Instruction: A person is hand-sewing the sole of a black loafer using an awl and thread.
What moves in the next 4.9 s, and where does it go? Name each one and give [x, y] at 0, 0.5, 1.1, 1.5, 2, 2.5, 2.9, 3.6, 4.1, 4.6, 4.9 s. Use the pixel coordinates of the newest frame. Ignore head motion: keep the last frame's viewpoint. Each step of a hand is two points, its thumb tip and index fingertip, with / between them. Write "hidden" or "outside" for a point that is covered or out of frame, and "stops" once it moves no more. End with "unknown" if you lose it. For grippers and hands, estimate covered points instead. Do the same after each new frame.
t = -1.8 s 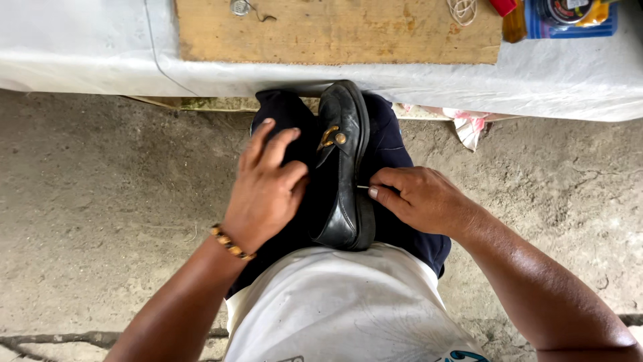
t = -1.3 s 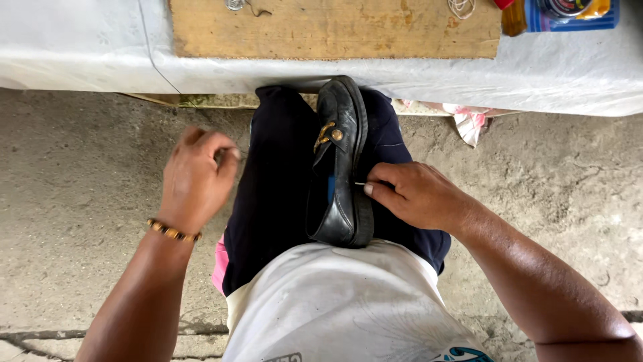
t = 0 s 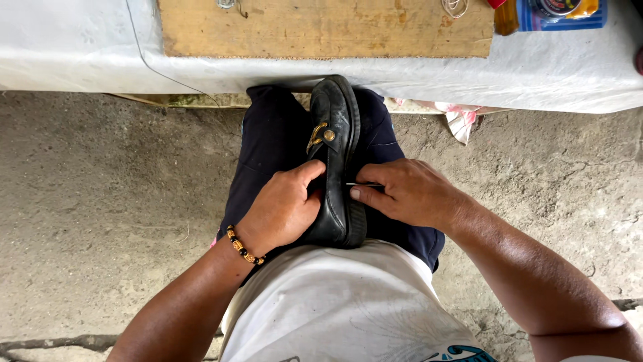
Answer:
sewing awl: [365, 184] [366, 183] [367, 183] [366, 182] [365, 180] [371, 179] [381, 178] [372, 170] [369, 173] [376, 174] [387, 181]
black thread: hidden hidden hidden hidden hidden hidden hidden hidden [378, 143] [368, 165] [362, 176]
left hand: [317, 190]/[332, 178] [310, 187]/[316, 176] [257, 157]/[262, 157] [294, 178]/[291, 169] [315, 186]/[325, 179] [312, 196]/[328, 188] [322, 193]/[334, 173] [305, 190]/[295, 193] [248, 152]/[243, 132] [240, 145]/[245, 137] [256, 147]/[262, 129]
right hand: [355, 186]/[357, 184] [356, 183]/[357, 184] [356, 185]/[357, 186] [355, 184]/[356, 183] [353, 183]/[354, 184] [351, 185]/[369, 186] [357, 188]/[393, 190] [340, 204]/[371, 191] [380, 171]/[371, 165] [385, 172]/[377, 170] [395, 184]/[382, 182]

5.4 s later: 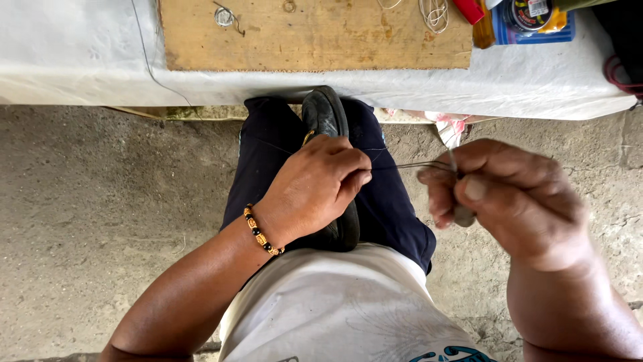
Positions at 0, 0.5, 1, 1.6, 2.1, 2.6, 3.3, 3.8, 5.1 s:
sewing awl: [457, 179] [369, 168] [469, 141] [395, 159] [454, 121] [376, 164] [356, 192] [374, 186] [353, 181]
black thread: [402, 166] [363, 103] [388, 140] [331, 88] [399, 104] [348, 75] [339, 82] [342, 82] [351, 95]
left hand: [367, 176]/[362, 179] [364, 121]/[364, 121] [368, 171]/[368, 168] [331, 98]/[325, 101] [367, 158]/[363, 162] [345, 95]/[347, 99] [250, 143]/[256, 103] [279, 155]/[282, 154] [264, 166]/[235, 173]
right hand: [475, 181]/[444, 163] [351, 178]/[346, 160] [411, 145]/[416, 131] [368, 155]/[361, 140] [444, 91]/[479, 55] [351, 167]/[349, 136] [339, 194]/[333, 169] [360, 194]/[357, 175] [325, 201]/[355, 191]

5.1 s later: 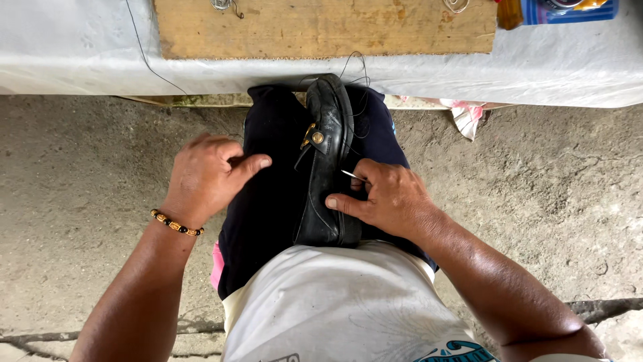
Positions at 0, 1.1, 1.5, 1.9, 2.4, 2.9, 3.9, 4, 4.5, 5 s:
sewing awl: [358, 178] [409, 159] [398, 140] [377, 180] [379, 201] [377, 201] [363, 193] [359, 193] [359, 195] [365, 193]
left hand: [266, 161]/[236, 169] [208, 120]/[191, 138] [327, 208]/[319, 194] [341, 207]/[336, 190] [339, 207]/[335, 193] [337, 209]/[336, 192] [331, 192]/[331, 194] [329, 194]/[328, 197] [329, 197]/[328, 196] [304, 196]/[305, 202]
right hand: [328, 199]/[360, 188] [400, 128]/[405, 109] [399, 135]/[395, 111] [398, 195]/[379, 177] [396, 215]/[376, 192] [398, 211]/[374, 194] [395, 193]/[365, 188] [390, 195]/[359, 190] [371, 198]/[347, 192] [377, 193]/[359, 188]

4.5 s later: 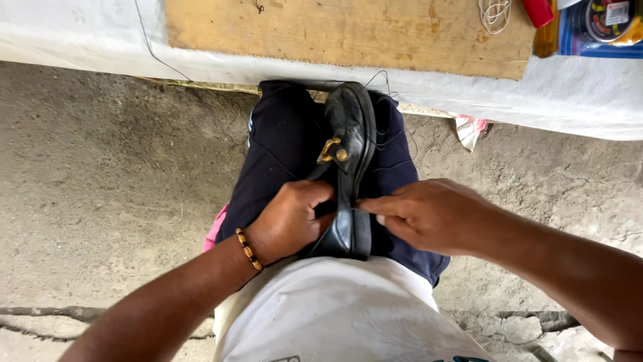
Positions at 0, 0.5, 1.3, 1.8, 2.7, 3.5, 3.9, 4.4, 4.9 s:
black loafer with gold buckle: [346, 173] [346, 175] [348, 178] [347, 175] [349, 177] [350, 182] [355, 191] stops
sewing awl: [370, 210] [377, 208] [376, 209] [385, 205] [372, 198] [374, 200] [384, 206] [386, 209] [465, 231]
black thread: [382, 99] [382, 99] [382, 99] [382, 99] [388, 103] [381, 97] [387, 103] [388, 106] [425, 200]
left hand: [339, 208]/[338, 208] [314, 207]/[314, 213] [326, 201]/[338, 197] [324, 206]/[336, 207] [321, 222]/[334, 190] [237, 142]/[221, 158] [242, 143]/[229, 113] [273, 159]/[261, 119] [314, 172]/[316, 144]
right hand: [382, 216]/[357, 204] [389, 212]/[370, 202] [365, 208]/[368, 205] [365, 214]/[389, 208] [374, 211]/[375, 221] [352, 228]/[376, 216] [395, 210]/[389, 203] [397, 211]/[387, 205] [468, 224]/[443, 221]

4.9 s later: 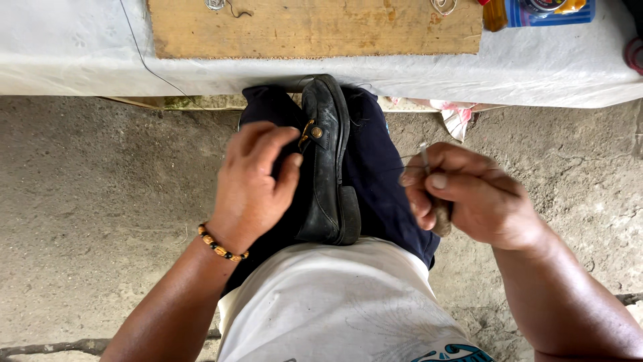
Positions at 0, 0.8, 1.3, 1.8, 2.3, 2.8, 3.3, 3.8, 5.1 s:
sewing awl: [433, 186] [369, 158] [500, 123] [437, 167] [380, 160] [410, 186] [357, 174] [350, 175] [385, 182]
black thread: [397, 167] [384, 78] [418, 130] [403, 104] [356, 150] [388, 166] [373, 154] [372, 151] [378, 169]
left hand: [293, 156]/[290, 128] [389, 110]/[391, 108] [365, 169]/[361, 174] [352, 105]/[357, 88] [288, 183]/[283, 176] [288, 194]/[282, 208] [304, 197]/[308, 190] [288, 178]/[266, 178] [335, 203]/[328, 196]
right hand: [436, 180]/[411, 179] [350, 174]/[374, 180] [459, 121]/[467, 102] [415, 136]/[407, 106] [379, 151]/[379, 129] [399, 171]/[394, 200] [329, 196]/[361, 185] [325, 193]/[359, 192] [397, 193]/[389, 167]

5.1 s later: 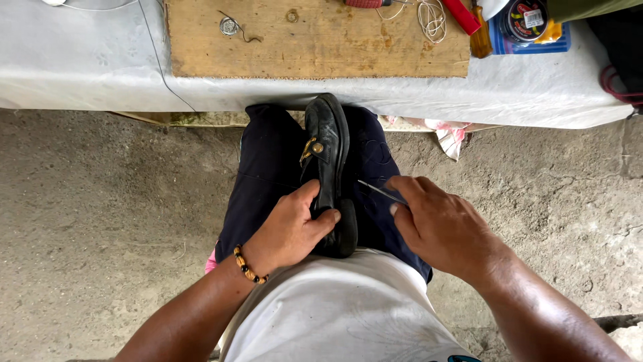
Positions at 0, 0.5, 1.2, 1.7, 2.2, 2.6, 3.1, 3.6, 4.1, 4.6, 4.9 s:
sewing awl: [384, 193] [378, 215] [372, 214] [372, 213] [365, 209] [365, 207] [359, 206] [357, 209] [368, 204] stops
left hand: [336, 214]/[329, 207] [334, 214]/[326, 200] [337, 220]/[338, 211] [334, 220]/[336, 207] [313, 214]/[332, 219] [331, 212]/[329, 215] [329, 209]/[312, 216] [331, 205]/[313, 213] [314, 208]/[308, 215] [318, 207]/[332, 203] [315, 215]/[326, 209]
right hand: [395, 203]/[387, 179] [402, 228]/[385, 217] [394, 225]/[373, 207] [396, 223]/[372, 207] [397, 215]/[369, 206] [397, 211]/[368, 201] [384, 211]/[355, 206] [376, 212]/[348, 203] [378, 208]/[359, 206] [359, 205]/[362, 202] [357, 209]/[363, 204]

